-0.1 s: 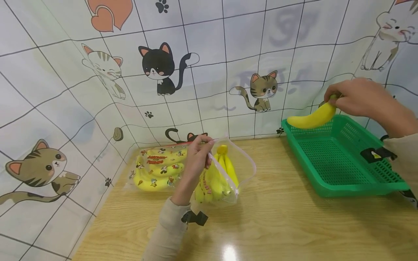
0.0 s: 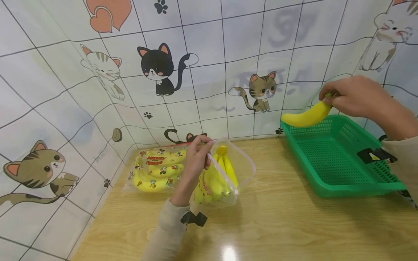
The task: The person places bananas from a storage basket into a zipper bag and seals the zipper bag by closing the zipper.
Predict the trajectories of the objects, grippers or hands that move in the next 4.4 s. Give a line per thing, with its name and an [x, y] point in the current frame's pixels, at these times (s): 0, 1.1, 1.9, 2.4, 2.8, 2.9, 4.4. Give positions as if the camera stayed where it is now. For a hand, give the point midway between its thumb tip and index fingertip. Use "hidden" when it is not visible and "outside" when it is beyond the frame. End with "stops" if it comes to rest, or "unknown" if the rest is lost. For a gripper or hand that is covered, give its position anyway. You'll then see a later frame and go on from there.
yellow banana: [309, 117] [257, 143] [230, 157] [226, 159] [223, 165] stops
right hand: [328, 99] [281, 124] [247, 149] [240, 158] [238, 168] [239, 169] [238, 173]

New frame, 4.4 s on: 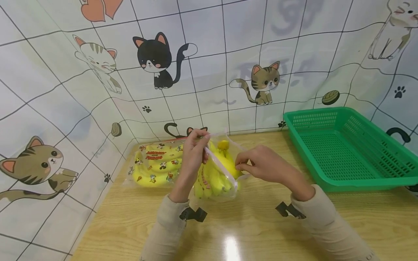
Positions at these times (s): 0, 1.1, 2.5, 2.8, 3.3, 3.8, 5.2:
yellow banana: [223, 163] [218, 160] [230, 155] [232, 155] hidden hidden hidden
clear zipper bag with pink seal and lettering: [219, 170] [216, 167] [233, 156] [235, 156] stops
left hand: [212, 135] [199, 132] [206, 133] [213, 136] [266, 131] [269, 129] [262, 131]
right hand: [239, 169] [244, 175] [264, 132] stops

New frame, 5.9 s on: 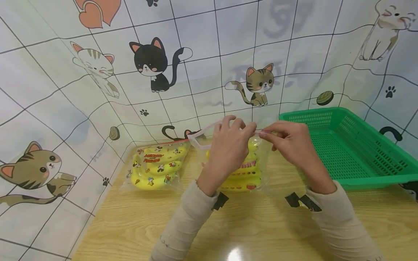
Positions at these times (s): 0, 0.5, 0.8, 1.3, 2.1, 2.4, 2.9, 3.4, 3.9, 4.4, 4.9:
clear zipper bag with pink seal and lettering: [233, 159] [233, 160] [234, 162] [235, 163] [233, 164] [233, 165] [233, 165] [234, 166] stops
left hand: [254, 133] [248, 136] [250, 139] [247, 138] [241, 138] [239, 138] [230, 139] [230, 140] [232, 142] [224, 142] [218, 143]
right hand: [263, 135] [263, 135] [257, 138] [260, 137] [260, 139] [262, 138] [265, 137] [265, 139] [249, 143] [253, 141] [252, 141]

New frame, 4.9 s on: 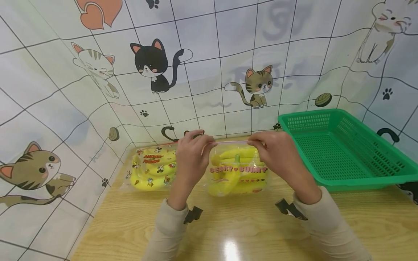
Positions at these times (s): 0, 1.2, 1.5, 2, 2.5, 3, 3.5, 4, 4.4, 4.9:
yellow banana: [234, 179] [235, 178] [235, 179] [235, 178] [234, 177] [233, 173] [227, 169] [224, 163] [219, 165] [218, 162]
clear zipper bag with pink seal and lettering: [235, 168] [236, 168] [236, 168] [236, 166] [235, 166] [234, 161] [234, 159] [233, 155] [231, 156] [230, 161]
left hand: [218, 143] [201, 144] [198, 144] [197, 143] [201, 141] [218, 165] [217, 159] [214, 156] stops
right hand: [252, 142] [257, 140] [256, 141] [266, 133] [262, 134] [268, 128] [253, 165] [254, 157] [253, 154] [252, 159]

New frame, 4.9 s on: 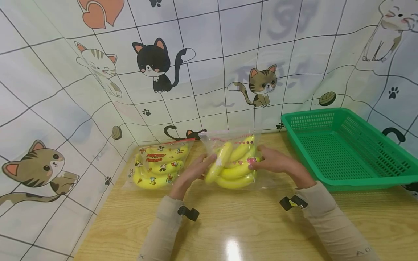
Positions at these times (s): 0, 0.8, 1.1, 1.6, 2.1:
yellow banana: [220, 161] [213, 160] [212, 156] [212, 155] hidden

